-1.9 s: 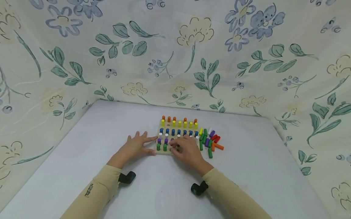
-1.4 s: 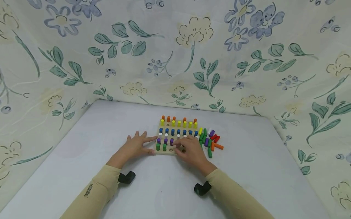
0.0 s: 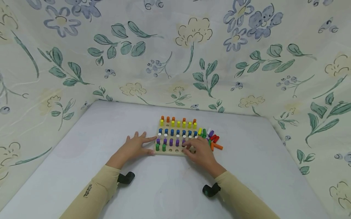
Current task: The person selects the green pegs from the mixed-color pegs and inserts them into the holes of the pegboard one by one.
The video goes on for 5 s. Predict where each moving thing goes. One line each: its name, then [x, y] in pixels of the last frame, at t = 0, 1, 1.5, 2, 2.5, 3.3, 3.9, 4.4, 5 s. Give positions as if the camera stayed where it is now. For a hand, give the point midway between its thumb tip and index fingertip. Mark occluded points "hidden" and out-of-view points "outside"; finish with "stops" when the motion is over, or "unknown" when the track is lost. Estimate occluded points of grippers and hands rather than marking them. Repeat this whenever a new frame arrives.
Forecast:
right hand: [174, 147] [181, 147] [185, 147] [189, 146] [190, 142] stops

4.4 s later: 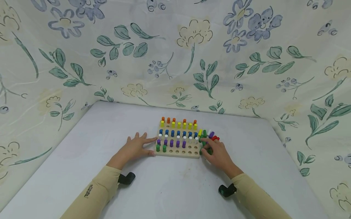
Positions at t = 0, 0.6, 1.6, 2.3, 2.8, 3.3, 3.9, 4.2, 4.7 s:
green cylindrical peg: [202, 149] [202, 149] [203, 148] [203, 148] [203, 147] [201, 146] [198, 146] [195, 146] [191, 146]
right hand: [192, 144] [192, 144] [193, 148] [193, 148] [193, 147] [191, 146] [187, 146] [185, 146] [181, 146]

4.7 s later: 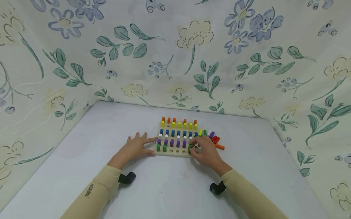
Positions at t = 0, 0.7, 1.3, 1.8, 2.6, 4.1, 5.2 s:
green cylindrical peg: [191, 147] [186, 147] [182, 147] [178, 148] [173, 148] stops
right hand: [180, 146] [176, 146] [172, 147] [169, 147] [163, 147] [162, 148] [166, 147]

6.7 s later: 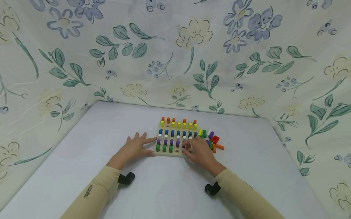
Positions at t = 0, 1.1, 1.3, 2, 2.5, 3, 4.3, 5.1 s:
right hand: [173, 148] [180, 148] [181, 148] [187, 148] [191, 148] [194, 148] [197, 152] [197, 152]

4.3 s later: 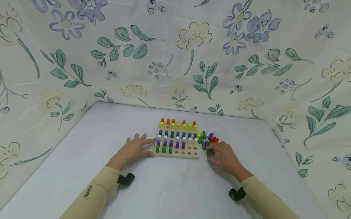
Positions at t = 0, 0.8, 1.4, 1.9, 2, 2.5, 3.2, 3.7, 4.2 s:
right hand: [197, 153] [197, 153] [198, 148] [199, 145] [200, 145] [199, 149] [199, 151] [196, 150] [195, 150]

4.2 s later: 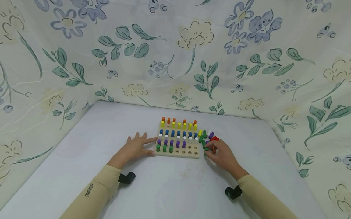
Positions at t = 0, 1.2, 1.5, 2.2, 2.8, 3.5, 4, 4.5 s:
green cylindrical peg: [207, 150] [199, 149] [197, 149] [193, 149] [188, 148] [183, 148] [179, 148] [178, 149]
right hand: [196, 150] [188, 149] [187, 148] [182, 148] [177, 148] [172, 147] [169, 147] [168, 148]

